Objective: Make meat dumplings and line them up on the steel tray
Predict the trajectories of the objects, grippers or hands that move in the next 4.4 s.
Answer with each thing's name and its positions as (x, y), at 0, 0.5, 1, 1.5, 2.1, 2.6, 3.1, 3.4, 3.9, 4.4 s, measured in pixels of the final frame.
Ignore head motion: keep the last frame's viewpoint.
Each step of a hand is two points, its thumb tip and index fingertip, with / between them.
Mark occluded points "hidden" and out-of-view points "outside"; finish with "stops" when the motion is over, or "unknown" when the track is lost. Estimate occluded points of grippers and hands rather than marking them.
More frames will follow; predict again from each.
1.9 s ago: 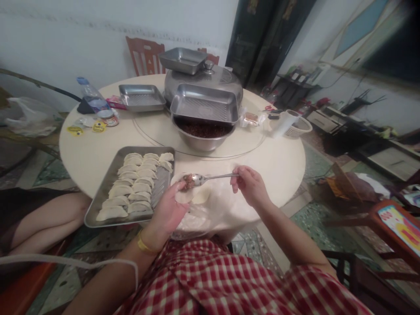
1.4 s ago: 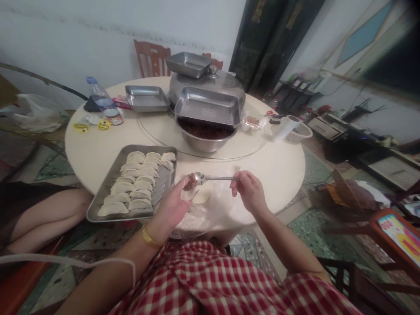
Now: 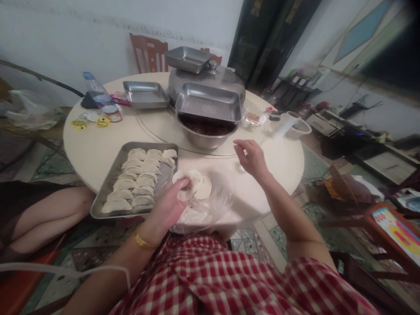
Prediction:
dumpling wrapper with meat filling: (187, 185) (197, 187) (201, 190) (199, 191) (195, 193) (193, 184) (196, 184) (196, 184) (202, 185) (187, 187)
left hand: (190, 179)/(188, 176) (195, 176)/(199, 174) (196, 179)/(205, 175) (201, 185)/(201, 182) (191, 182)/(199, 177) (186, 176)/(195, 166) (184, 174)/(196, 165) (177, 171)/(199, 165) (185, 171)/(205, 167) (172, 172)/(192, 171)
right hand: (236, 146)/(231, 143) (262, 161)/(257, 161) (251, 160)/(247, 157) (266, 166)/(254, 156) (219, 192)/(205, 180) (232, 185)/(223, 171) (244, 158)/(244, 151) (247, 158)/(250, 152) (219, 183)/(210, 163) (185, 216)/(177, 191)

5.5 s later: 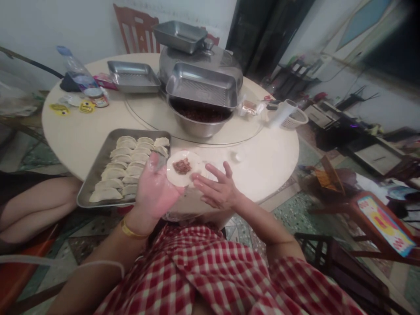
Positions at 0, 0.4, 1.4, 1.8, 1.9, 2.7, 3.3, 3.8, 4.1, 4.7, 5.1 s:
dumpling wrapper with meat filling: (184, 169) (186, 170) (195, 180) (197, 180) (197, 181) (198, 177) (197, 181) (199, 181) (199, 182) (198, 181) (199, 185)
left hand: (157, 152)/(187, 150) (160, 154)/(188, 151) (194, 170)/(198, 160) (204, 182)/(205, 177) (205, 181)/(205, 177) (205, 177)/(196, 160) (203, 178)/(196, 172) (202, 179)/(203, 174) (200, 176)/(196, 176) (193, 181)/(196, 182) (192, 181)/(194, 182)
right hand: (201, 202)/(190, 190) (219, 177)/(200, 176) (202, 190)/(197, 190) (200, 188)/(198, 188) (202, 186)/(200, 182) (192, 188)/(190, 172) (193, 183)/(190, 179) (203, 180)/(198, 180) (207, 179)/(203, 180) (201, 179)/(197, 178) (202, 183)/(196, 184)

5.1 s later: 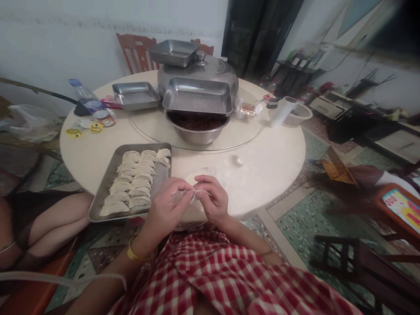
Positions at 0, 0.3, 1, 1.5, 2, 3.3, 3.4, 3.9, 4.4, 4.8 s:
dumpling wrapper with meat filling: (196, 194) (195, 188) (190, 191) (187, 193) (184, 194) (181, 189) (180, 189) (182, 189) (187, 188) (189, 186)
left hand: (189, 191)/(191, 192) (190, 189)/(191, 189) (179, 194)/(180, 191) (179, 196)/(180, 198) (176, 194)/(179, 190) (173, 196)/(171, 199) (177, 197)/(171, 188) (171, 185)/(175, 182) (175, 187)/(178, 187) (181, 188)/(179, 185)
right hand: (198, 192)/(193, 194) (198, 186)/(193, 188) (196, 188)/(191, 190) (192, 192)/(187, 191) (186, 197)/(181, 199) (188, 187)/(183, 188) (187, 188)/(182, 189) (190, 189)/(182, 176) (194, 183)/(188, 184) (193, 187)/(188, 182)

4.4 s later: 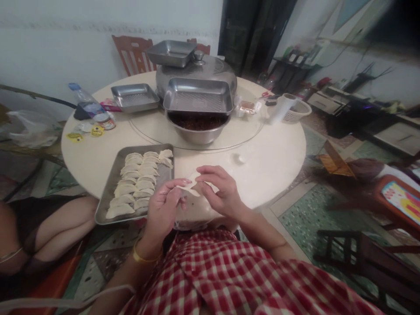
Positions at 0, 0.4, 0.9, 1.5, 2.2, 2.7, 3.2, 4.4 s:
dumpling wrapper with meat filling: (192, 187) (195, 185) (195, 187) (194, 187) (199, 188) (201, 188) stops
left hand: (181, 187)/(183, 187) (187, 187)/(184, 185) (192, 190)/(188, 188) (186, 187)/(188, 185) (197, 190)/(194, 188) (197, 190)/(197, 187) (197, 188)/(196, 185) (202, 185)/(204, 182)
right hand: (200, 182)/(194, 183) (198, 186)/(194, 182) (197, 185)/(193, 185) (205, 187)/(200, 185) (204, 186)/(200, 186) (207, 183)/(203, 185) (206, 186)/(199, 186) (206, 189)/(201, 180)

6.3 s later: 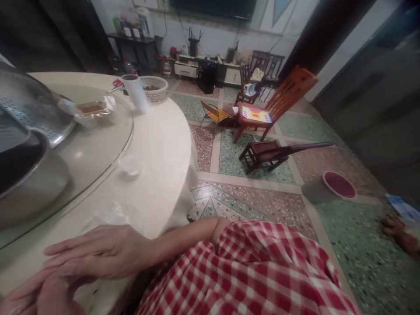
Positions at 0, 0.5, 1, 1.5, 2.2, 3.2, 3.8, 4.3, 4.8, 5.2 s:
dumpling wrapper with meat filling: (73, 276) (80, 261) (69, 273) outside outside outside outside outside outside outside
right hand: (44, 277)/(47, 294) (52, 274)/(55, 272) (64, 270)/(48, 285) outside outside (67, 268)/(48, 276) (71, 264)/(50, 272) (72, 263)/(52, 270) (89, 240)/(73, 242) (107, 229)/(104, 231)

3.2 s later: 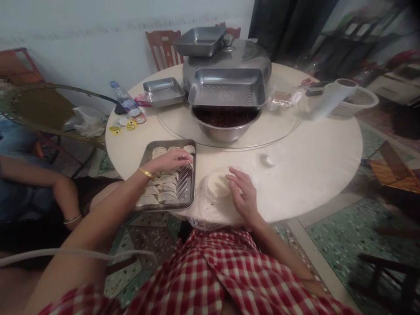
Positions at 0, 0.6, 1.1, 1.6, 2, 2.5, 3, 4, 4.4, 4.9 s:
plain round dumpling wrapper: (219, 185) (219, 185) (219, 185) (219, 185) (219, 185) (219, 185) (219, 185) (228, 182) (219, 178) (214, 181)
left hand: (191, 163)/(192, 165) (184, 158)/(188, 159) (187, 160)/(188, 163) (173, 153)/(176, 150) (177, 163)/(180, 158) (184, 146)/(187, 146) (222, 186)/(221, 183) (222, 188)/(218, 191) (216, 184)/(217, 182) (203, 168)/(219, 169)
right hand: (231, 182)/(224, 177) (233, 183)/(227, 176) (234, 182)/(227, 176) (246, 179)/(242, 173) (255, 184)/(251, 182) (273, 179)/(267, 175) (252, 189)/(247, 185) (228, 191)/(225, 188) (221, 177)/(221, 179) (217, 187)/(218, 188)

